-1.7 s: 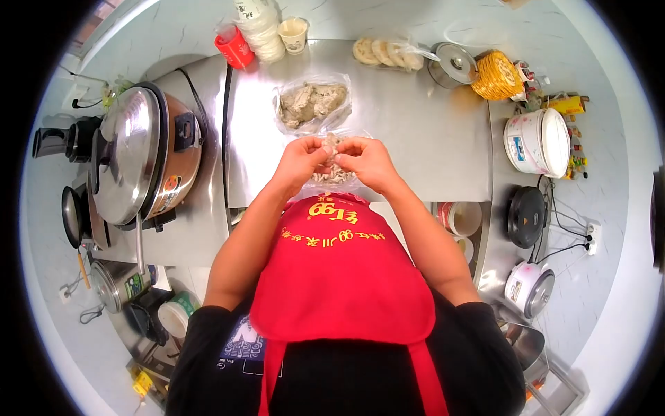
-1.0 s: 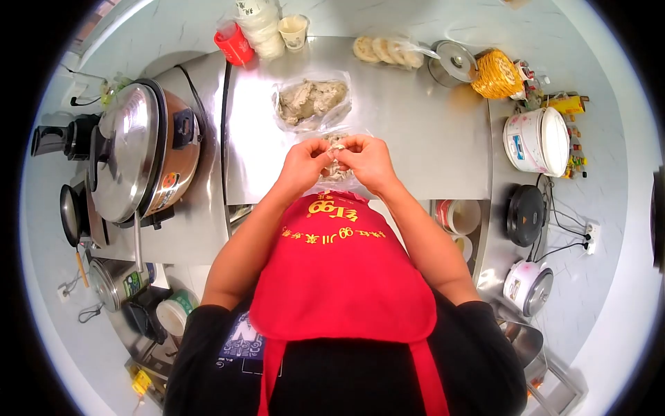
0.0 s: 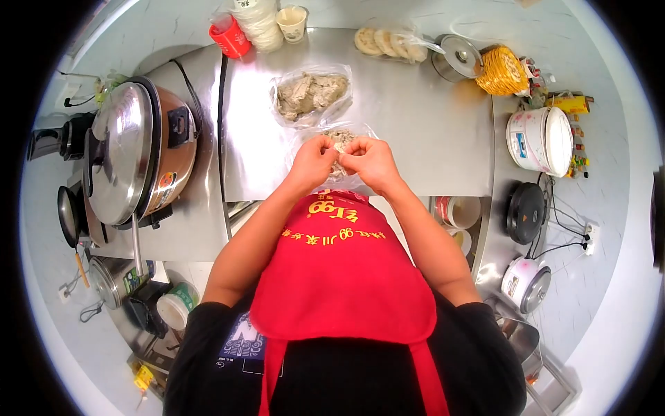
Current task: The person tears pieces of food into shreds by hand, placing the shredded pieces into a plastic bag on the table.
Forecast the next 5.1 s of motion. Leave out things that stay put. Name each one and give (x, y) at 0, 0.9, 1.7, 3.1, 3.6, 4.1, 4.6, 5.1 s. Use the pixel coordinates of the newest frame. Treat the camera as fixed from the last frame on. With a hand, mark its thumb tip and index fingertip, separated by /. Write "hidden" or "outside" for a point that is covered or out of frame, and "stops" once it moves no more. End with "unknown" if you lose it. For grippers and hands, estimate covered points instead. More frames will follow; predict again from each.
large chunk of pale cooked meat: hidden hidden (301, 96) (336, 147) (333, 149) (339, 152) (341, 151) (336, 124)
left hand: (338, 149)/(335, 152) (297, 161)/(286, 153) (301, 91)/(293, 85) (343, 158)/(340, 149) (334, 156)/(333, 156) (333, 158)/(337, 152) (312, 151)/(318, 144) (301, 155)/(304, 143)
right hand: (342, 157)/(345, 157) (315, 163)/(313, 147) (347, 171)/(347, 167) (345, 161)/(347, 153) (340, 163)/(340, 155) (345, 160)/(341, 149) (366, 148)/(364, 142) (342, 120)/(342, 112)

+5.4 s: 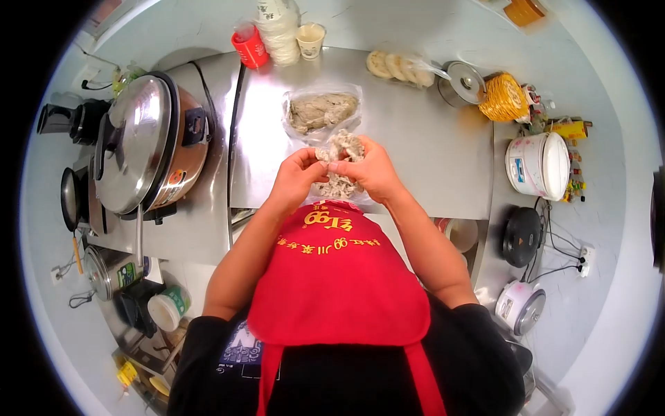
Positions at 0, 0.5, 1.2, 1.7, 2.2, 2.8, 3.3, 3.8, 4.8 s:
large chunk of pale cooked meat: (343, 148) (365, 156) (355, 165) (365, 164) (361, 162) (363, 164) (352, 159) (339, 157) (345, 157)
left hand: (325, 163)/(327, 157) (340, 175)/(346, 171) (342, 173)/(344, 168) (339, 174)/(341, 165) (344, 171)/(346, 165) (354, 169)/(351, 160) (354, 168)/(353, 165) (336, 157)/(340, 152) (352, 173)/(348, 160)
right hand: (332, 164)/(340, 148) (360, 168)/(358, 163) (348, 173)/(349, 169) (359, 170)/(360, 166) (350, 171)/(353, 165) (370, 161)/(362, 159) (359, 169)/(358, 162) (370, 164)/(369, 157) (365, 173)/(366, 160)

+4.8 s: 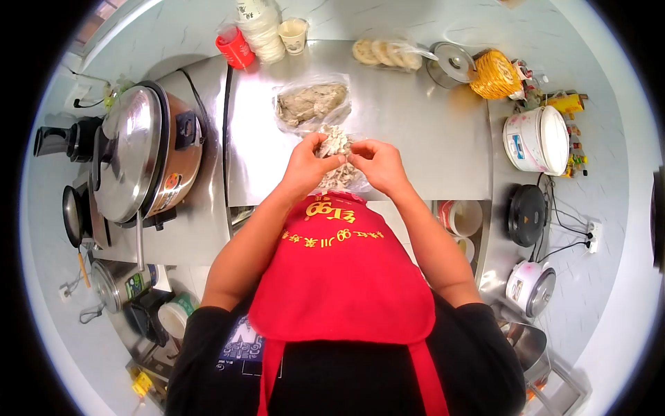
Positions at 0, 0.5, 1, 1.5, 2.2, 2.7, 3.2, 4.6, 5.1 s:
large chunk of pale cooked meat: (334, 142) (336, 138) (327, 150) (338, 147) (318, 140) (331, 148) (321, 143) (331, 148) (324, 148)
left hand: (342, 157)/(336, 145) (338, 157)/(335, 149) (338, 157)/(336, 143) (348, 151)/(350, 150) (328, 143)/(327, 141) (340, 154)/(338, 149) (332, 148)/(332, 144) stops
right hand: (356, 157)/(356, 144) (340, 146)/(341, 141) (358, 149)/(359, 144) (353, 153)/(354, 153) (363, 153)/(362, 150) (345, 153)/(342, 151) (360, 149)/(359, 148) (340, 154)/(341, 149) (354, 158)/(354, 155)

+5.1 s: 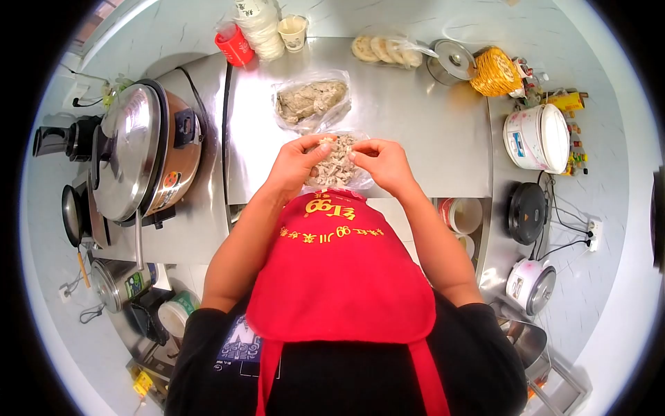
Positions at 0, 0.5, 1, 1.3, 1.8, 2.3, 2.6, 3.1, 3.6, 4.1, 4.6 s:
large chunk of pale cooked meat: (324, 145) (336, 156) (327, 152) (325, 151) (336, 147) (329, 141) (330, 141) (309, 129) (315, 132) (307, 131) (334, 142)
left hand: (331, 147)/(334, 143) (341, 157)/(337, 156) (330, 153)/(330, 152) (333, 154)/(332, 152) (337, 151)/(336, 146) (328, 145)/(325, 129) (334, 152)/(333, 153) (312, 130)/(318, 135) (322, 142)/(320, 138) (314, 138)/(314, 135) (331, 155)/(331, 154)
right hand: (354, 155)/(354, 151) (342, 156)/(344, 156) (356, 147)/(360, 147) (355, 155)/(357, 147) (341, 157)/(344, 152) (334, 156)/(332, 154) (337, 155)/(339, 152) (343, 160)/(346, 157) (350, 161)/(351, 145) (346, 162)/(347, 160) (337, 151)/(338, 149)

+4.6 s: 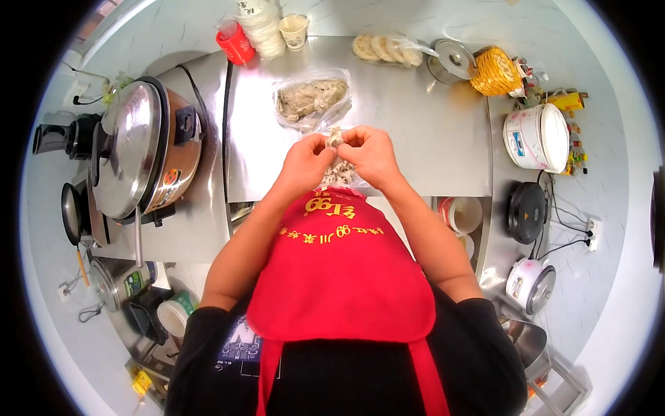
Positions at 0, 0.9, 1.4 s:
right hand: (338, 148)/(339, 146) (349, 151)/(352, 143) (344, 152)/(344, 151)

